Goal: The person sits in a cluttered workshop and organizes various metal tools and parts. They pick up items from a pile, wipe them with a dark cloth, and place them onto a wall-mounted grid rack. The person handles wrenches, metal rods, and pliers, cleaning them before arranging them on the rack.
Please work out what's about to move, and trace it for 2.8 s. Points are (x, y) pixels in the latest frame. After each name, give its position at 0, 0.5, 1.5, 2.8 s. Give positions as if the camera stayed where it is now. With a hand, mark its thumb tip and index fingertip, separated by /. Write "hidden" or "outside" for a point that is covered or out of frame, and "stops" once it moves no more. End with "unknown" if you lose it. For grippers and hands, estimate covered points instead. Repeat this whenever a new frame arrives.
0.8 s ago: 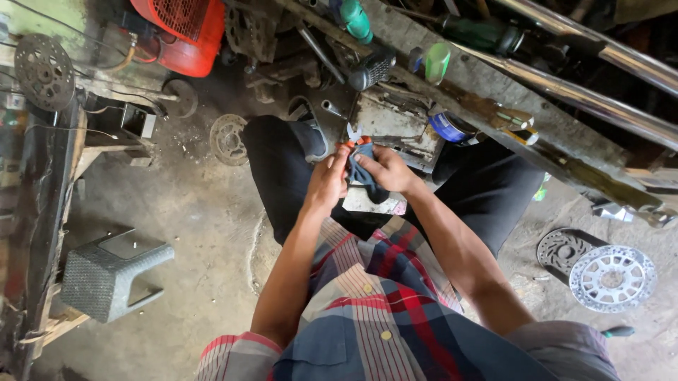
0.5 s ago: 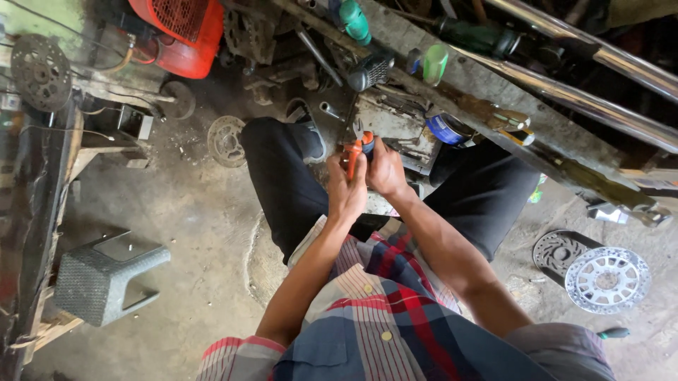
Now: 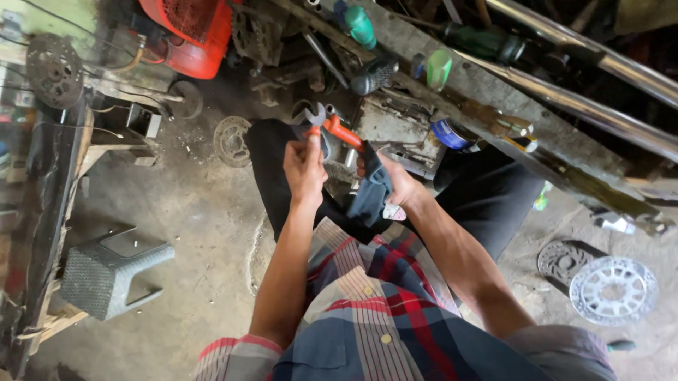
dark blue cloth: (370, 190) (386, 158) (378, 176) (373, 175)
orange-handled wrench: (314, 138) (333, 144) (348, 149) (354, 151)
orange-handled wrench: (345, 134) (365, 134) (378, 168) (377, 171)
left hand: (314, 137)/(311, 148) (327, 135)/(328, 151) (346, 148)/(346, 156) (355, 155)/(354, 153)
right hand: (374, 147)/(366, 162) (409, 141)/(380, 153) (382, 151)/(362, 159) (382, 148)/(375, 143)

